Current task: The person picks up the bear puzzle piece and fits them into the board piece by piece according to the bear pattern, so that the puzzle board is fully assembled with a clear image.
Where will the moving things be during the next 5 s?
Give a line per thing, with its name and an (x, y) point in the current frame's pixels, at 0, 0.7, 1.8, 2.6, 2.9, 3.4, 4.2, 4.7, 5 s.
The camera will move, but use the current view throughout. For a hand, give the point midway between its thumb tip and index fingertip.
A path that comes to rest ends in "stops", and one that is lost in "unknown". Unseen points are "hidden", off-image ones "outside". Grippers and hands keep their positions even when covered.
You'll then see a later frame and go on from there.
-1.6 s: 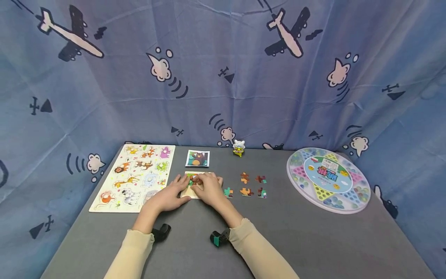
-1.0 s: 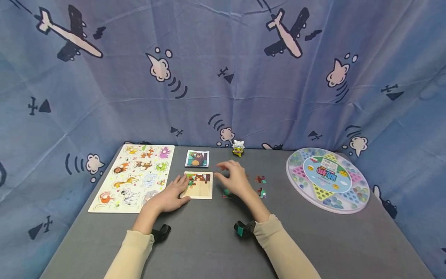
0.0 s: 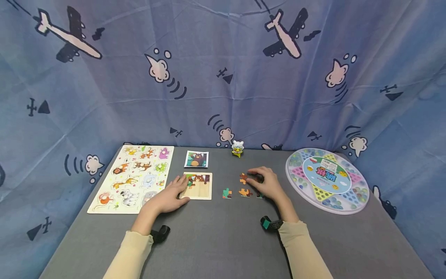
brown and orange puzzle piece: (243, 178) (243, 178) (245, 177) (240, 173) (229, 173) (200, 180) (196, 185) stops
right hand: (255, 175) (253, 178) (254, 177) (249, 172) (238, 173) (212, 179) (206, 184) stops

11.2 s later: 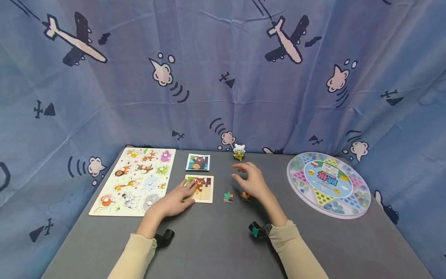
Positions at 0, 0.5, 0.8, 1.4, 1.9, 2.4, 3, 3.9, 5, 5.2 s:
dark brown and purple puzzle piece: (262, 184) (262, 184) (262, 184) (262, 183) (262, 183) (261, 183) (261, 183) (261, 183) (238, 176) (227, 177)
right hand: (240, 171) (273, 172) (274, 177) (274, 182) (272, 182) (271, 183) (272, 183) (272, 183) (249, 176) (238, 177)

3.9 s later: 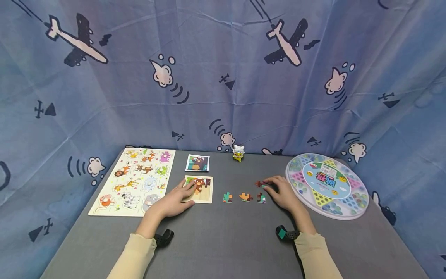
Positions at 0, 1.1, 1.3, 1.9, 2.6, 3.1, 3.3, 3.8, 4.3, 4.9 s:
dark brown and purple puzzle piece: (260, 184) (237, 177) (227, 178) (208, 183) (207, 187) stops
right hand: (271, 184) (248, 177) (237, 178) (217, 184) (215, 188) stops

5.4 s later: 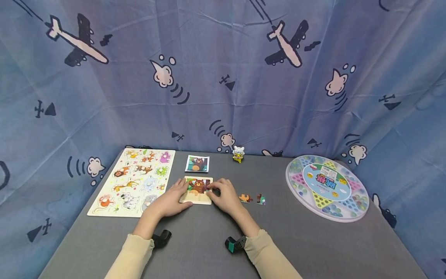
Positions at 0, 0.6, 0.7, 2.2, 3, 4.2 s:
teal and orange puzzle piece: hidden (226, 199) (226, 199) (227, 198) (228, 197) (222, 189)
right hand: (214, 190) (222, 181) (226, 181) (238, 200) (237, 199) (232, 190)

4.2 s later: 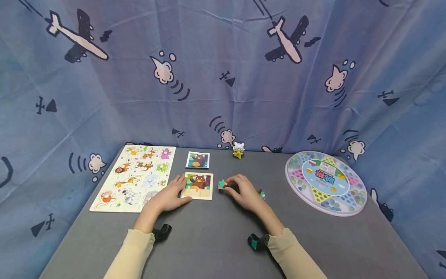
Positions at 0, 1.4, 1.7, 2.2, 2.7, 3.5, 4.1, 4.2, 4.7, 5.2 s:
teal and orange puzzle piece: (223, 185) (189, 189) stops
right hand: (232, 186) (199, 191) (198, 191) (198, 192) (198, 191) (198, 192) (198, 191) (198, 192) (200, 190) (215, 180)

